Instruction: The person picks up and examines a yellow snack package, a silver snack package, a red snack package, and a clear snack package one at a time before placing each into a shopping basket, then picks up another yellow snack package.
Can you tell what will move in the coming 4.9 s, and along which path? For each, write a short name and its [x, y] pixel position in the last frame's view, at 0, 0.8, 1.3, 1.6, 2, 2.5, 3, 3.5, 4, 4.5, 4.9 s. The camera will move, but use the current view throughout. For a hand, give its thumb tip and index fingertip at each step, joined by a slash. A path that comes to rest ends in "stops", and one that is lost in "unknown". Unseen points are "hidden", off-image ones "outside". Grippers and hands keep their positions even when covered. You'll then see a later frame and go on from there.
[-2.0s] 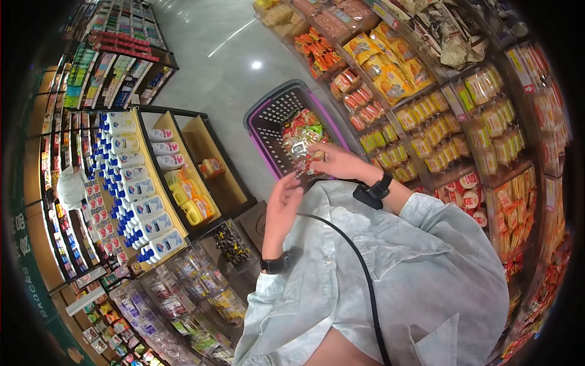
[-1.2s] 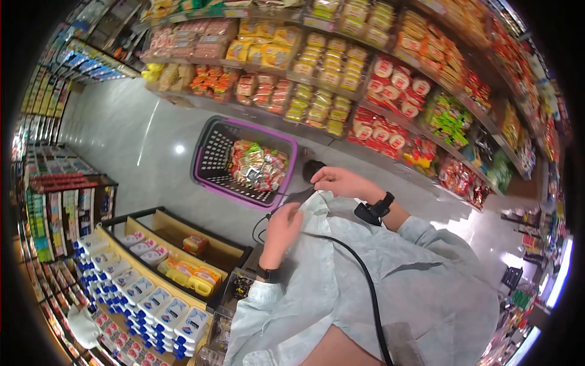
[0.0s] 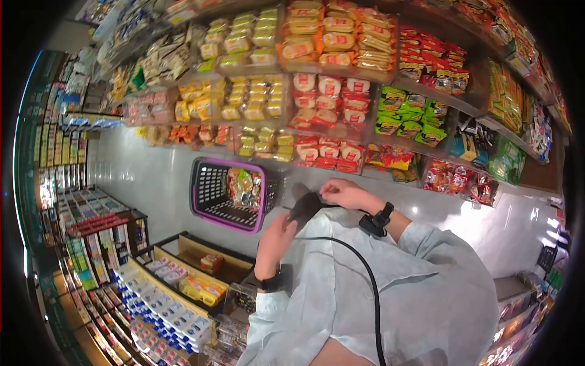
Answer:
round rice cracker in red and clear wrapper: hidden hidden [319, 124] [308, 133] [307, 148] [301, 246] [264, 258] [190, 264] hidden hidden hidden
left hand: [294, 223]/[288, 214] [311, 134]/[315, 122] [310, 118]/[314, 110] [298, 127]/[301, 127] [287, 139]/[292, 138] [303, 270]/[301, 263] [260, 272]/[264, 274] [193, 269]/[193, 259] [219, 275]/[217, 264] [237, 272]/[233, 260] [273, 263]/[270, 254]
right hand: [324, 194]/[323, 192] [313, 129]/[312, 122] [321, 121]/[322, 114] [310, 134]/[316, 117] [319, 158]/[321, 150] [304, 230]/[307, 220] [277, 261]/[274, 245] [208, 266]/[207, 254] [210, 264]/[210, 259] [278, 248]/[276, 244] [341, 248]/[339, 244]

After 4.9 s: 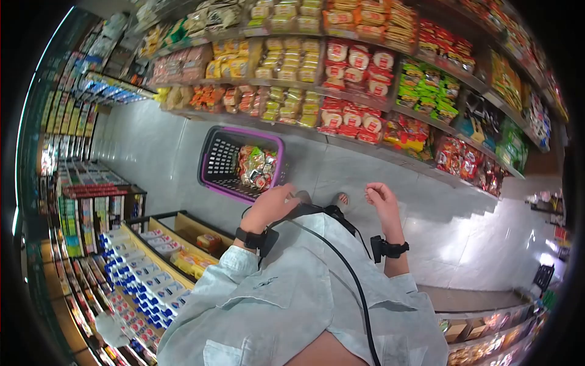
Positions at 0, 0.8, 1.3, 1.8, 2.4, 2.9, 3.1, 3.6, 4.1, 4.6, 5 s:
yellow-orange cracker packet: [400, 39] [400, 39] [400, 39] [400, 39] [400, 39] [400, 39] [399, 36] [388, 53] [365, 88] [372, 161] [352, 202]
left hand: [298, 201]/[294, 193] [337, 161]/[336, 152] [337, 66]/[338, 63] [333, 67]/[334, 66] [357, 20]/[355, 16] [403, 33]/[395, 27] [403, 32]/[395, 26] [374, 46]/[375, 37] [339, 72]/[346, 64] [361, 163]/[365, 153] [349, 208]/[347, 200]
right hand: [371, 189]/[368, 186] [396, 185]/[395, 182] [388, 101]/[389, 99] [372, 75]/[371, 75] [396, 27]/[396, 22] [414, 41]/[414, 33] [410, 41]/[412, 33] [398, 57]/[404, 51] [373, 91]/[378, 82] [385, 157]/[384, 148] [365, 202]/[363, 195]

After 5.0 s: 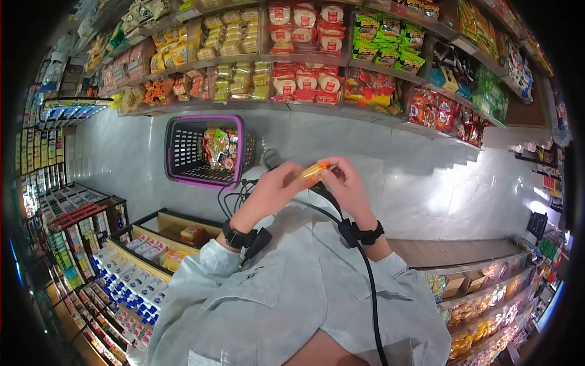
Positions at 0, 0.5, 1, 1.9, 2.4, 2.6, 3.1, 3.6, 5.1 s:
yellow-orange cracker packet: [313, 173] [286, 180] [198, 193] hidden hidden hidden hidden hidden hidden
yellow-orange cracker packet: outside outside outside outside outside outside outside outside [320, 108]
left hand: [306, 182]/[304, 174] [271, 195]/[271, 185] [179, 211]/[178, 200] [181, 211]/[181, 204] [238, 179]/[237, 170] [266, 168]/[265, 159] [283, 104]/[283, 99] outside [297, 90]/[296, 79]
right hand: [324, 173]/[321, 165] [296, 181]/[294, 172] [195, 203]/[191, 190] [197, 202]/[196, 193] [301, 169]/[300, 161] [344, 170]/[342, 163] [358, 160]/[358, 155] [303, 38]/[306, 34] [334, 117]/[335, 113]

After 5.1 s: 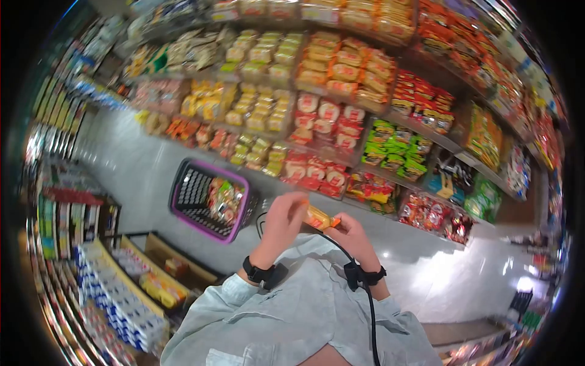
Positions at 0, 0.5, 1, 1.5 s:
yellow-orange cracker packet: [317, 218] [301, 254] [224, 269] [199, 256]
left hand: [301, 207]/[303, 198] [279, 252]/[278, 246] [199, 274]/[198, 272] [179, 266]/[179, 263]
right hand: [326, 229]/[328, 225] [310, 260]/[311, 256] [226, 273]/[226, 270] [197, 254]/[198, 252]

